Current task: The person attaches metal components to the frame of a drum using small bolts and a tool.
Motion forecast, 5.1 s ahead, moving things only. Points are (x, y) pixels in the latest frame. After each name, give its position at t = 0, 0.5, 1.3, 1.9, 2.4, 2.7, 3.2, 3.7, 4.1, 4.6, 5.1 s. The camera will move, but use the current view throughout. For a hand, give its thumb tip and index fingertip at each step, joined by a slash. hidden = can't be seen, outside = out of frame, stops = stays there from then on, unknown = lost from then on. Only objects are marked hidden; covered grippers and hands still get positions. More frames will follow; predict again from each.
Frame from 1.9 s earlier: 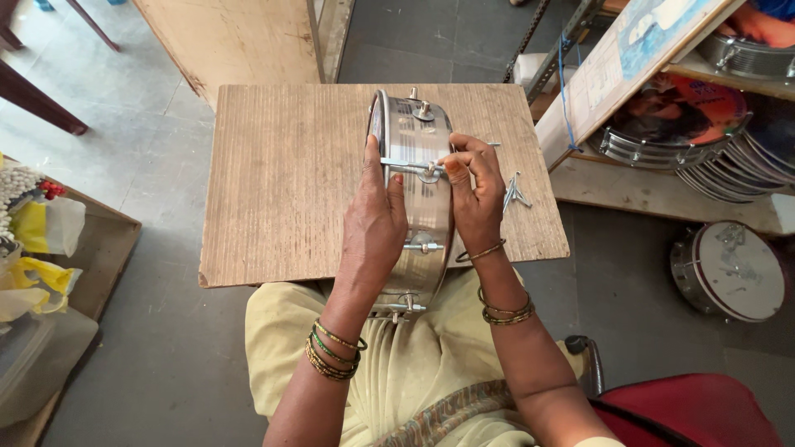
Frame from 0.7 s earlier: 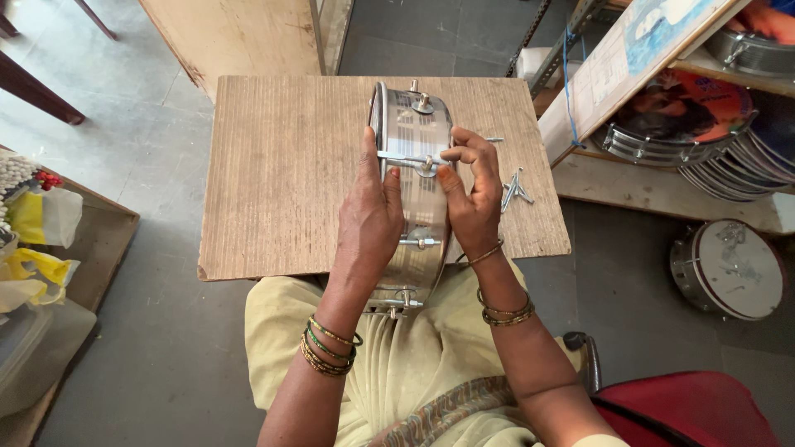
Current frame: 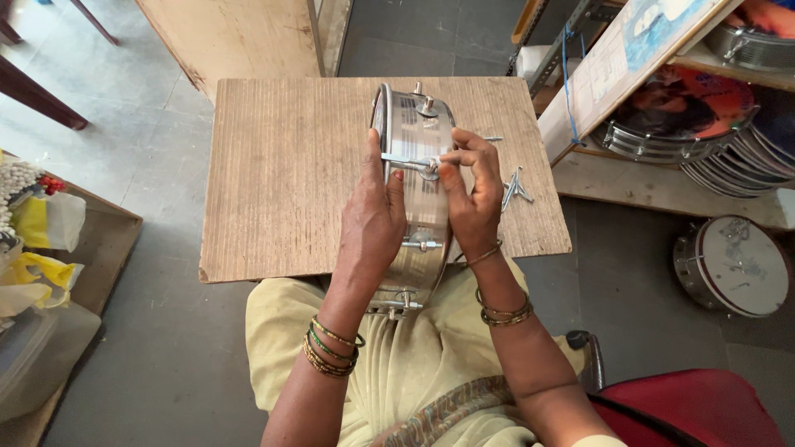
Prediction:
right hand: (441, 161)/(445, 159) (449, 160)/(454, 147) (451, 153)/(469, 118) (440, 162)/(441, 160) (437, 162)/(441, 153) (438, 158)/(437, 156) (428, 171)/(437, 159) (428, 161)/(434, 156) stops

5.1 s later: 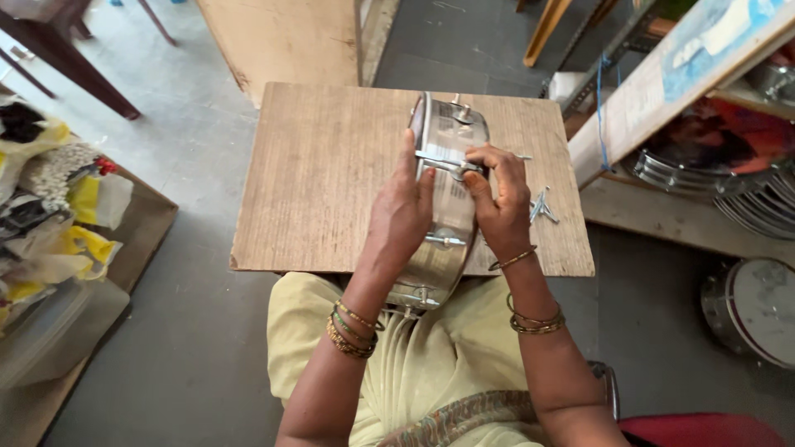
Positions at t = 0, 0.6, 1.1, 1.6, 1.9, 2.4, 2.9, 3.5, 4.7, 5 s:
steel drum with colourful head: (442, 202) (445, 197) (445, 194) (423, 193) (423, 192) (424, 186) (429, 183) (422, 208) (415, 211) (426, 185)
left hand: (431, 170)/(404, 126) (428, 172)/(403, 128) (401, 198)/(390, 160) (402, 217)/(390, 191) (390, 207)/(382, 181) (399, 198)/(383, 169) (416, 182)/(397, 154) (408, 129)/(372, 103) (388, 248)/(364, 206) (387, 222)/(365, 184)
right hand: (465, 170)/(471, 161) (469, 171)/(474, 156) (452, 233)/(459, 224) (439, 226)/(445, 219) (434, 222)/(439, 212) (439, 214)/(445, 208) (455, 195)/(458, 188) (436, 262)/(437, 250) (457, 218)/(435, 217) (454, 233)/(441, 235)

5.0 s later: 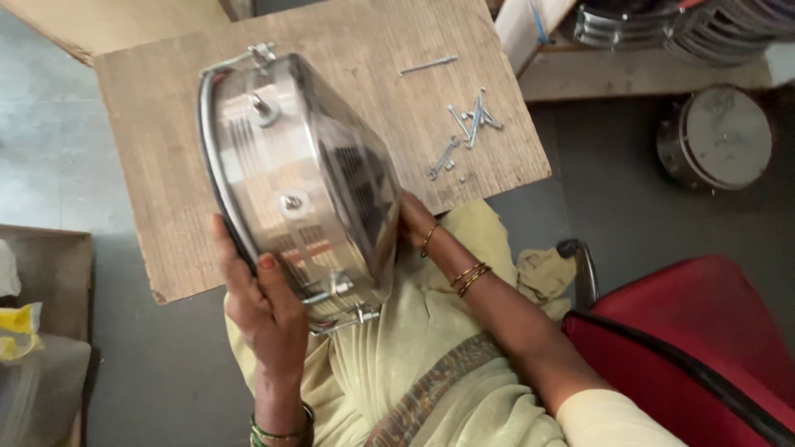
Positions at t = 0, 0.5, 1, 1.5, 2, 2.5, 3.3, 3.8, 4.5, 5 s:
steel drum with colourful head: (298, 189) (314, 167) (318, 163) (320, 171) (313, 195) (324, 224) (310, 208) (317, 208) (318, 219) (324, 222)
metal tension hook bolt: hidden (490, 115) (478, 117) (476, 128) (483, 138) (442, 132) (379, 299) (382, 295) (382, 302) (393, 296)
left hand: (264, 256)/(216, 220) (266, 233)/(223, 199) (268, 226)/(228, 192) (272, 229)/(229, 190) (272, 233)/(228, 189) (284, 212)/(233, 170) (263, 186)/(212, 150) (275, 180)/(223, 146) (277, 185)/(226, 147) (291, 210)/(246, 164)
right hand: (387, 191)/(375, 196) (488, 138)/(489, 131) (475, 138)/(471, 137) (477, 147)/(483, 139) (484, 146)/(479, 140) (454, 157)/(439, 153) (341, 269)/(334, 254) (339, 264)/(336, 253) (341, 276)/(341, 261) (347, 272)/(349, 256)

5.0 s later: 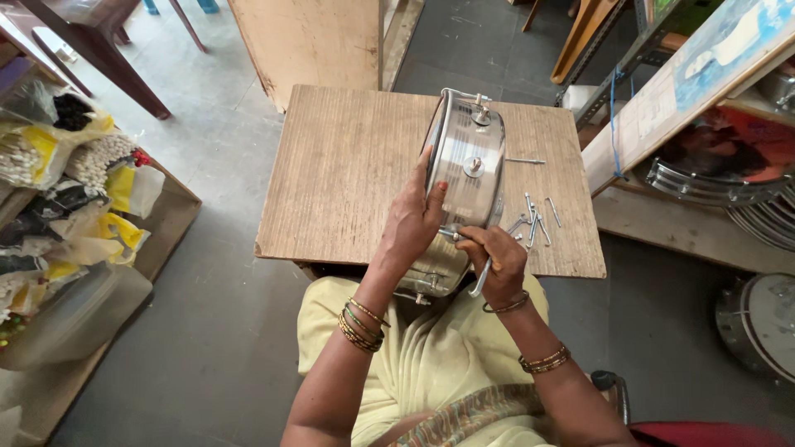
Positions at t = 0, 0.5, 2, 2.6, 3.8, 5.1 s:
steel drum with colourful head: (458, 199) (459, 188) (460, 185) (453, 177) (455, 188) (460, 187)
metal tension hook bolt: (482, 277) (488, 267) (483, 253) (458, 322) (494, 144) (459, 137)
left hand: (441, 182)/(427, 143) (446, 170)/(430, 133) (445, 154)/(428, 121) (458, 144)/(437, 111) (453, 158)/(437, 120) (447, 161)/(430, 124)
right hand: (457, 243)/(464, 230) (465, 229)/(473, 217) (462, 211)/(470, 201) (466, 329)/(465, 330) (503, 126)/(511, 124) (489, 152)/(496, 139)

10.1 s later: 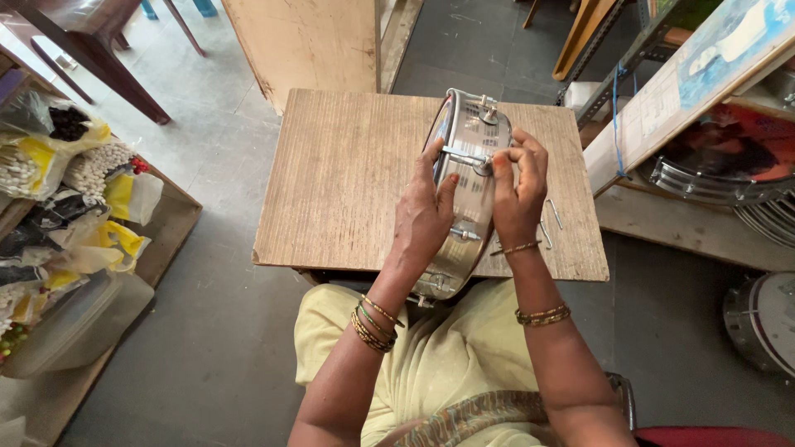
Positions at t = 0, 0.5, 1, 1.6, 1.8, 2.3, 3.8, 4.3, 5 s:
steel drum with colourful head: (463, 196) (459, 197) (443, 201) (443, 202) (443, 203) (447, 196) (456, 196) (458, 198) (453, 204)
metal tension hook bolt: (465, 155) (460, 155) (464, 155) (466, 154) (468, 153) (462, 152) (458, 153) (455, 154) (455, 182)
left hand: (453, 176)/(435, 137) (450, 171)/(431, 132) (455, 177)/(436, 140) (456, 177)/(436, 140) (456, 177)/(436, 139) (453, 176)/(433, 138) (444, 174)/(427, 138) (445, 173)/(425, 136) (455, 120)/(417, 101)
right hand: (498, 158)/(498, 159) (494, 158)/(499, 155) (492, 164)/(495, 156) (499, 163)/(505, 163) (497, 156)/(504, 164) (491, 156)/(497, 153) (480, 161)/(488, 154) (479, 158)/(485, 155) (474, 186)/(479, 178)

